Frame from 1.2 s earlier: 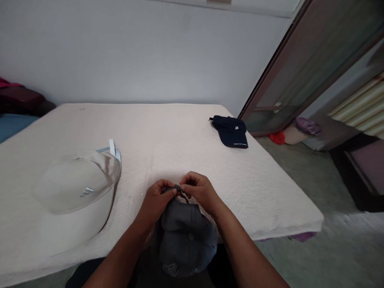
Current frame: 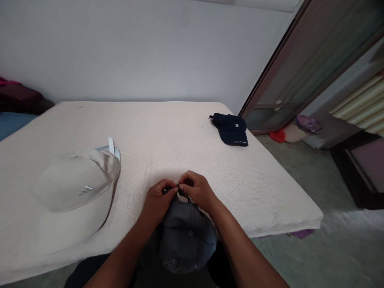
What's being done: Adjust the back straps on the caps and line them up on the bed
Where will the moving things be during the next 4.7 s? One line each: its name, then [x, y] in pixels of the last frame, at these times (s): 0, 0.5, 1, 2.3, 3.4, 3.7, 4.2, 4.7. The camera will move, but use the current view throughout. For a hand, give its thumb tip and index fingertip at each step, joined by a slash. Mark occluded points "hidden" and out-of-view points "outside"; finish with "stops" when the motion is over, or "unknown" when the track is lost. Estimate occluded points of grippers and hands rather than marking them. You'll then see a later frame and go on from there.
gray baseball cap with white lettering: [188, 235] [186, 235] [186, 237] [185, 237] [188, 237] [183, 223] [161, 204] [172, 179]
left hand: [178, 187]/[178, 188] [177, 190]/[174, 193] [178, 196]/[175, 196] [178, 190]/[176, 196] [174, 186]/[175, 189] [162, 175]/[167, 182] [141, 172]/[150, 173] unknown
right hand: [180, 186]/[180, 184] [179, 196]/[175, 189] [178, 200]/[177, 191] [178, 198]/[180, 189] [183, 188]/[182, 181] [195, 171]/[194, 168] [191, 171]/[185, 176] [205, 179]/[200, 174]

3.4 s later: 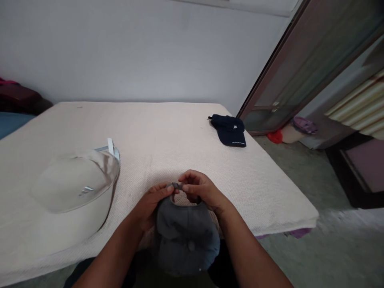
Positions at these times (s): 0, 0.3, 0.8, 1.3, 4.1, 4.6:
gray baseball cap with white lettering: [187, 237] [182, 223] [161, 204] [172, 181] [204, 128] [204, 128]
left hand: [173, 186]/[175, 190] [162, 176]/[167, 182] [141, 173]/[150, 173] unknown
right hand: [182, 188]/[182, 181] [194, 172]/[193, 169] [190, 172]/[184, 177] [204, 179]/[199, 174] unknown

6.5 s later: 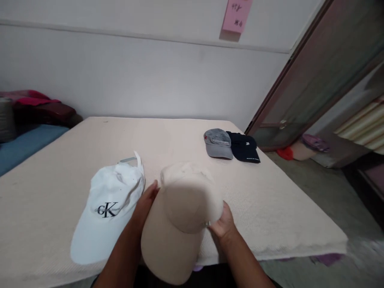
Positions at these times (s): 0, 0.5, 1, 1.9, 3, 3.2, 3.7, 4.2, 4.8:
beige baseball cap: [182, 216] [195, 239] [198, 248] [204, 254] [201, 257] [201, 258] stops
left hand: [161, 184]/[170, 187] [192, 207]/[199, 198] [209, 214]/[209, 205] [211, 204]/[210, 202] [212, 203]/[213, 206] [213, 203]/[213, 206] [214, 204]/[212, 207] [212, 203]/[208, 204] [214, 208]/[211, 207]
right hand: [211, 193]/[202, 190] [235, 211]/[225, 205] [232, 192]/[227, 195] [245, 190]/[243, 190] [221, 206]/[221, 211] [222, 205]/[225, 212] [220, 206]/[223, 213] stops

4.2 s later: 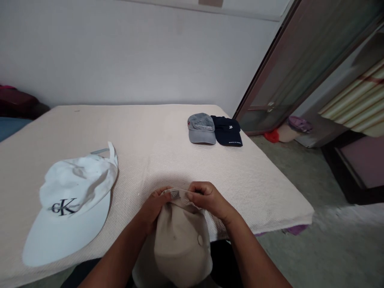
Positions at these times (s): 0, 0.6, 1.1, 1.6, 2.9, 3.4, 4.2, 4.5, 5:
beige baseball cap: [181, 242] [181, 242] [181, 243] [181, 243] [182, 246] [181, 246] [184, 247] stops
left hand: [177, 191]/[175, 192] [180, 196]/[179, 195] [182, 196]/[182, 196] [178, 194]/[179, 195] [183, 201]/[185, 199] [181, 199]/[191, 203] [183, 203]/[186, 202] [183, 204]/[189, 204] [185, 203]/[186, 208]
right hand: [186, 194]/[191, 200] [187, 195]/[191, 199] [186, 190]/[185, 193] [190, 191]/[192, 195] [191, 193]/[188, 188] [192, 187]/[187, 190] [189, 198]/[186, 191] [188, 200]/[183, 195] [184, 200]/[181, 196]

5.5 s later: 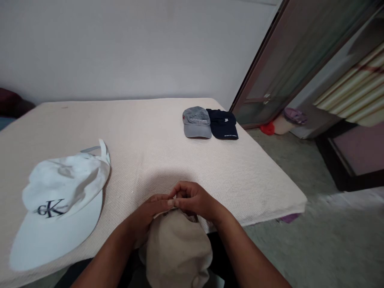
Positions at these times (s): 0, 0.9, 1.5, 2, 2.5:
beige baseball cap: [178, 248] [173, 208] [149, 187] [143, 164] [159, 113]
left hand: [175, 202]/[181, 206] [143, 172]/[160, 177] [115, 166]/[122, 156] [109, 165]/[118, 157] [134, 172]/[133, 171]
right hand: [173, 202]/[172, 199] [197, 168]/[196, 167] [188, 185]/[181, 184] [184, 173]/[186, 174] [176, 133]/[180, 135]

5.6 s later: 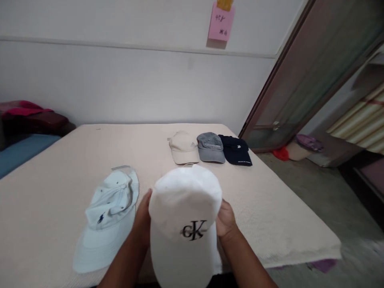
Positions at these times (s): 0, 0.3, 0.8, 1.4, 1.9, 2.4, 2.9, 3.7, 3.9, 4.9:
white CK baseball cap: [185, 222] [180, 228] [191, 249] [195, 252] [194, 258] [195, 260] [196, 260] [197, 262] stops
left hand: [160, 195]/[163, 194] [163, 202]/[165, 189] [186, 207]/[189, 205] [187, 201]/[190, 198] [191, 213]/[195, 210] [191, 210]/[196, 215] [195, 214]/[203, 215] [194, 211]/[198, 212] [195, 213]/[200, 214] [196, 215]/[202, 220]
right hand: [208, 196]/[204, 189] [211, 215]/[200, 205] [215, 200]/[210, 195] [210, 199]/[212, 204] [205, 209]/[209, 214] [205, 210]/[208, 216] [208, 209]/[208, 211] [206, 209]/[203, 218] [205, 207]/[202, 218] [206, 215]/[206, 220]

